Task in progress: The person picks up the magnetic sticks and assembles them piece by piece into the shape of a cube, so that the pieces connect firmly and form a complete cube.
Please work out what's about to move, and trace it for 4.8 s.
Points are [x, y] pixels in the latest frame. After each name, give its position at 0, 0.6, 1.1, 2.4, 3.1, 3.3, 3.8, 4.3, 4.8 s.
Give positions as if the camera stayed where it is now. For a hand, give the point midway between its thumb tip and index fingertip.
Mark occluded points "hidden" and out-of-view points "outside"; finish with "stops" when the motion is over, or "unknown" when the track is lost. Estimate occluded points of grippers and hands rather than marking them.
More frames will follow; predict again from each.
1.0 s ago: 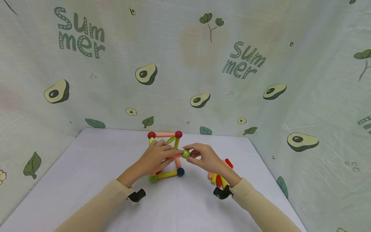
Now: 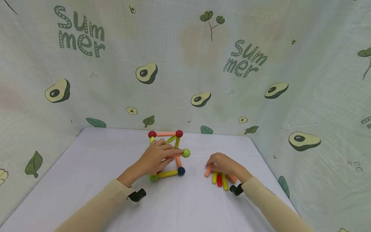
short pink magnetic stick: [209, 171] [196, 163] [188, 163] [184, 163] stops
yellow magnetic stick: [214, 178] [214, 178] [214, 178] [214, 178] [215, 176] [214, 176] [203, 171] [180, 170] [167, 167]
left hand: [178, 157] [179, 157] [179, 157] [160, 162] stops
right hand: [210, 171] [196, 168] [187, 166] [183, 168] [215, 175] [215, 176] [205, 175] [181, 174] [167, 171]

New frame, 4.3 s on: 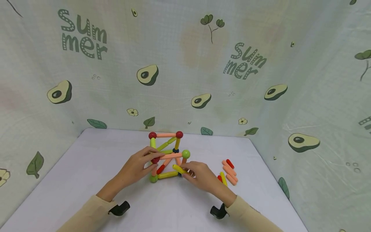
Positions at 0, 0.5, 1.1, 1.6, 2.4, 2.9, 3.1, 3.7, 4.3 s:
yellow magnetic stick: [181, 170] [168, 167] stops
right hand: [181, 174] [168, 172] [165, 170] [167, 169] [167, 169] [168, 169] [184, 174] [216, 186] [213, 185]

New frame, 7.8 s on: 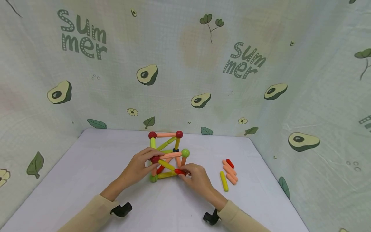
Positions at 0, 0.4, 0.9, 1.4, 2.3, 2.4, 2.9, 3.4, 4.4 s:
green magnetic ball: [185, 153] [185, 152] [184, 152] [183, 151] [184, 153] [184, 154] [180, 156] [175, 158] [165, 160]
short pink magnetic stick: [183, 162] [183, 162] [183, 162] [183, 162] [183, 163] [182, 164] [178, 167] [174, 169] [164, 170]
yellow magnetic stick: [166, 165] [166, 165] [166, 165] [166, 165] [165, 161] [164, 160] [162, 159] [162, 164] [155, 164]
short red magnetic stick: [180, 172] [179, 172] [177, 170] [175, 169] [175, 169] [175, 169] [171, 169] [168, 172] [160, 171]
left hand: [161, 163] [161, 163] [160, 163] [160, 162] [159, 158] [159, 156] [158, 154] [175, 161] [165, 163]
right hand: [179, 174] [177, 174] [175, 172] [175, 171] [182, 171] [181, 172] [177, 173] [177, 172] [186, 164]

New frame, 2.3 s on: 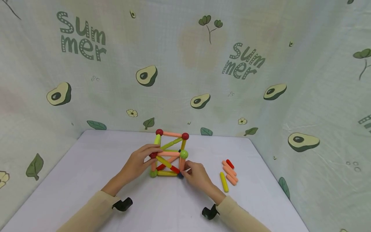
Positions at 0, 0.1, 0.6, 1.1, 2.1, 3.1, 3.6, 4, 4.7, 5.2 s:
green magnetic ball: [184, 154] [183, 155] [180, 157] [174, 159] [164, 161] [160, 159] stops
short pink magnetic stick: [182, 164] [182, 165] [178, 168] [173, 170] [164, 171] [161, 169] stops
yellow magnetic stick: [164, 162] [164, 161] [162, 160] [162, 165] [154, 165] hidden hidden hidden hidden hidden
short red magnetic stick: [175, 169] [175, 170] [171, 170] [167, 173] [160, 172] hidden hidden hidden hidden hidden
long pink magnetic stick: [230, 171] [230, 171] [230, 171] [230, 171] [230, 171] [230, 171] [229, 173] [220, 160] [183, 154] [174, 155]
left hand: [159, 158] [158, 157] [158, 155] [174, 162] [165, 164] stops
right hand: [182, 172] [181, 173] [177, 174] [177, 173] [185, 165] [234, 175] [234, 178] [223, 165] [186, 158] [178, 158]

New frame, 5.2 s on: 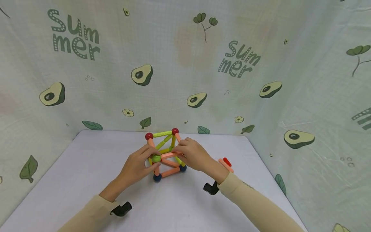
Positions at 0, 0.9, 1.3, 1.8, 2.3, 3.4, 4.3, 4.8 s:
short pink magnetic stick: [228, 178] [228, 178] [228, 178] [228, 178] [227, 172] [168, 163] [166, 162] [166, 161]
right hand: [174, 157] [178, 155] [201, 154] [228, 177] [227, 176] [168, 166] [164, 164] [170, 167]

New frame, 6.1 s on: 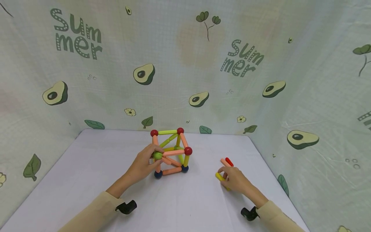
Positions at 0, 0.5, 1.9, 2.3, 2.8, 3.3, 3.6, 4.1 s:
short pink magnetic stick: [167, 160] [167, 160] [167, 160] [167, 160] [168, 160] [169, 166] [169, 182] [173, 187]
yellow magnetic stick: [222, 180] [215, 180] [180, 169] [186, 178] [182, 182] stops
right hand: [221, 181] [216, 183] [176, 171] [183, 181] [170, 167] [167, 170] [168, 184] [177, 187]

